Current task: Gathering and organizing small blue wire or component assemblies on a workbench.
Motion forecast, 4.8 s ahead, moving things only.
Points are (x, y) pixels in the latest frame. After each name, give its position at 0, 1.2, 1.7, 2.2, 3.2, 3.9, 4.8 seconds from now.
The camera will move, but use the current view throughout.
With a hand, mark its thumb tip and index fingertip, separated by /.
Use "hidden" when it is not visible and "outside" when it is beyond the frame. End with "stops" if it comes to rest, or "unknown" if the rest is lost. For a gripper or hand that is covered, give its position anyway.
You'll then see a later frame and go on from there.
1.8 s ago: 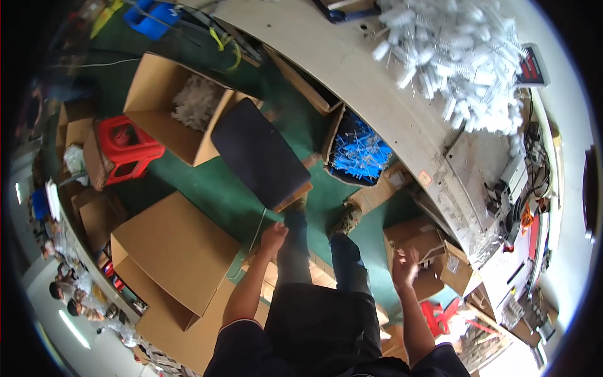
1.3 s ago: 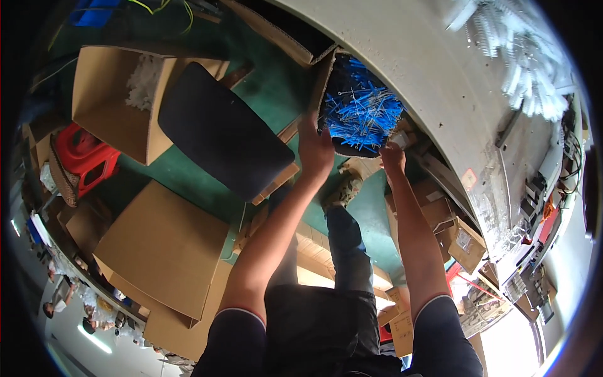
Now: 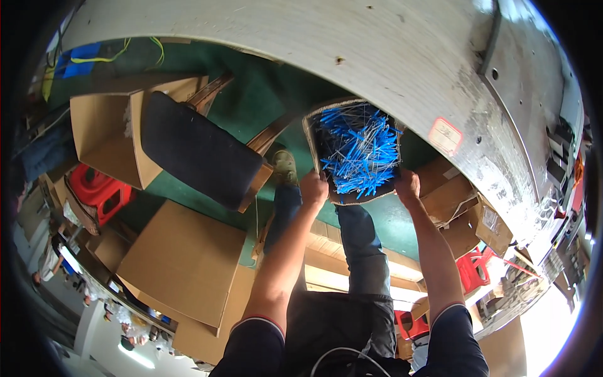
cardboard box of blue wire brushes: (356, 151) (376, 180) (388, 231) (404, 323) outside outside (432, 369)
left hand: (324, 172)/(319, 177) (320, 123)/(318, 116) (290, 177)/(288, 177) (315, 253)/(306, 249) (437, 349)/(441, 343) (433, 347)/(434, 343) (450, 345)/(450, 343)
right hand: (398, 175)/(399, 179) (368, 193)/(365, 196) (371, 234)/(370, 239) (385, 305)/(382, 302) outside/(361, 375) (368, 370)/(362, 368) (400, 360)/(399, 360)

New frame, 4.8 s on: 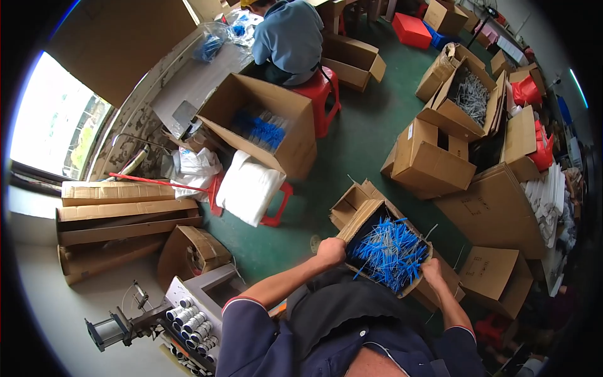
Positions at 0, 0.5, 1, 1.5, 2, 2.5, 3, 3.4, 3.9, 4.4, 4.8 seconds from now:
cardboard box of blue wire brushes: (387, 251) (370, 217) (348, 174) (357, 134) (380, 104) (388, 84) (406, 55) (418, 44) (422, 36) (428, 24) (438, 25)
left hand: (340, 252)/(339, 251) (322, 220)/(322, 221) (299, 165)/(300, 167) (313, 132)/(314, 135) (344, 105)/(344, 107) (354, 79)/(354, 83) (375, 47)/(375, 49) (394, 38)/(391, 41) (401, 31)/(398, 33) (409, 16)/(406, 17) (420, 17)/(418, 19)
right hand: (422, 265)/(424, 269) (410, 235)/(412, 239) (393, 206)/(393, 211) (403, 153)/(404, 159) (419, 114)/(422, 117) (420, 97)/(424, 102) (433, 69)/(436, 75) (441, 53)/(444, 57) (442, 43)/(443, 46) (445, 34)/(446, 37) (454, 33)/(455, 35)

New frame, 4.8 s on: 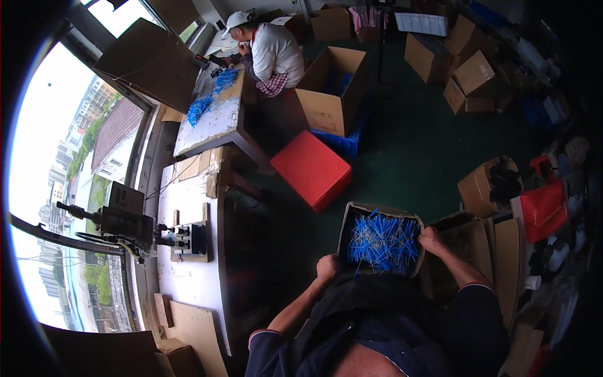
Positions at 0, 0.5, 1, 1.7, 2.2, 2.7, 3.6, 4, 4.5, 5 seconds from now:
cardboard box of blue wire brushes: (382, 241) (394, 184) (430, 155) (453, 108) (449, 75) (445, 54) (419, 27) (403, 20) (392, 16) (376, 10)
left hand: (340, 262)/(338, 262) (356, 191)/(353, 194) (395, 131)/(394, 131) (426, 96)/(425, 98) (426, 65)/(426, 68) (428, 48)/(425, 50) (408, 30)/(408, 32) (399, 26)/(399, 28) (394, 25)/(396, 27) (386, 17)/(386, 19)
right hand: (421, 237)/(424, 238) (427, 197)/(431, 199) (461, 203)/(462, 203) (476, 134)/(476, 133) (467, 91)/(469, 91) (465, 65)/(467, 67) (433, 26)/(435, 28) (412, 16)/(413, 17) (395, 9)/(396, 9) (373, 3)/(373, 5)

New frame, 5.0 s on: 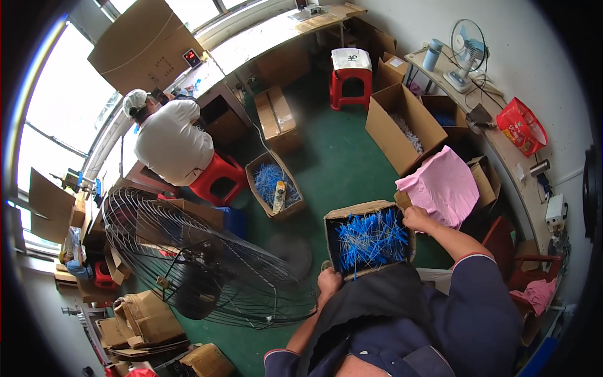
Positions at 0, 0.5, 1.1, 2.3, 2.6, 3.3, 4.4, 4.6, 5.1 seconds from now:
cardboard box of blue wire brushes: (369, 239) (380, 207) (385, 163) (328, 72) (314, 58) (298, 56) (300, 78) (301, 81) (296, 76)
left hand: (337, 273)/(336, 273) (352, 246)/(350, 248) (351, 185)/(351, 188) (310, 100)/(310, 104) (300, 84)/(301, 86) (303, 79)/(304, 83) (291, 93)/(292, 95) stops
right hand: (406, 220)/(409, 220) (407, 188)/(409, 189) (421, 169)/(424, 171) (355, 69)/(358, 71) (342, 54)/(347, 55) (308, 49)/(311, 50) (320, 74)/(317, 72) (326, 74)/(321, 71) (320, 70)/(321, 71)

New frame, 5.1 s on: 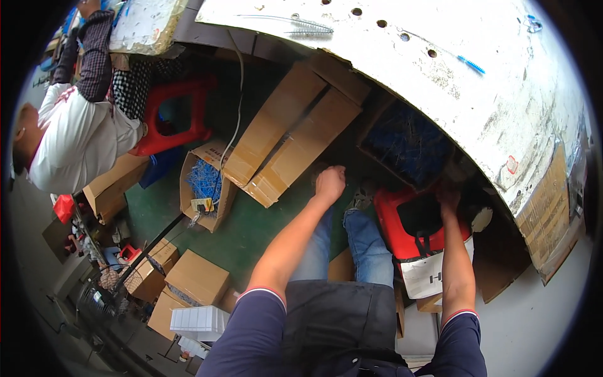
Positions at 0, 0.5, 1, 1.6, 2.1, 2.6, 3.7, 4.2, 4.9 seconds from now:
left hand: (341, 172)/(343, 168) (302, 247)/(305, 246) (340, 183)/(342, 176) (455, 72)/(462, 53) (425, 116)/(442, 103) (373, 128)/(371, 107) (295, 253)/(298, 244) (287, 299)/(287, 292) (252, 308)/(252, 303)
right hand: (442, 183)/(440, 182) (378, 257)/(378, 253) (523, 155)/(529, 140) (527, 162)/(529, 144) (526, 160)/(530, 144) (527, 161)/(530, 143) (511, 154)/(520, 138) (469, 197)/(478, 178) (329, 291)/(336, 284)

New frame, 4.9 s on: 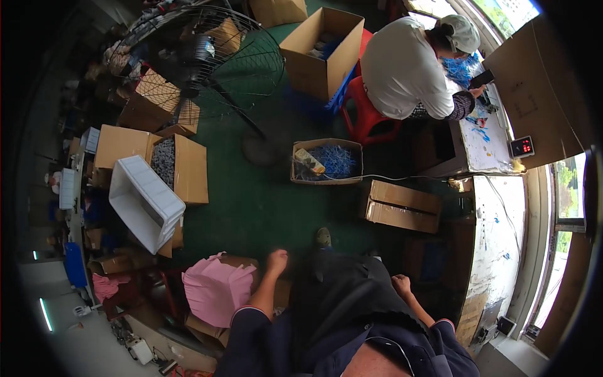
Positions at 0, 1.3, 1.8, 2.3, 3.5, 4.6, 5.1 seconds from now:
left hand: (285, 255)/(286, 251) (202, 263)/(204, 263) (203, 214)/(205, 210) (266, 212)/(271, 208) (453, 263)/(453, 262) (502, 329)/(503, 333) (506, 328)/(509, 330)
right hand: (391, 279)/(391, 279) (253, 213)/(257, 216) (316, 244)/(316, 245) (364, 302)/(362, 301) (424, 335)/(424, 335) (461, 335)/(461, 341) (461, 335)/(462, 340)

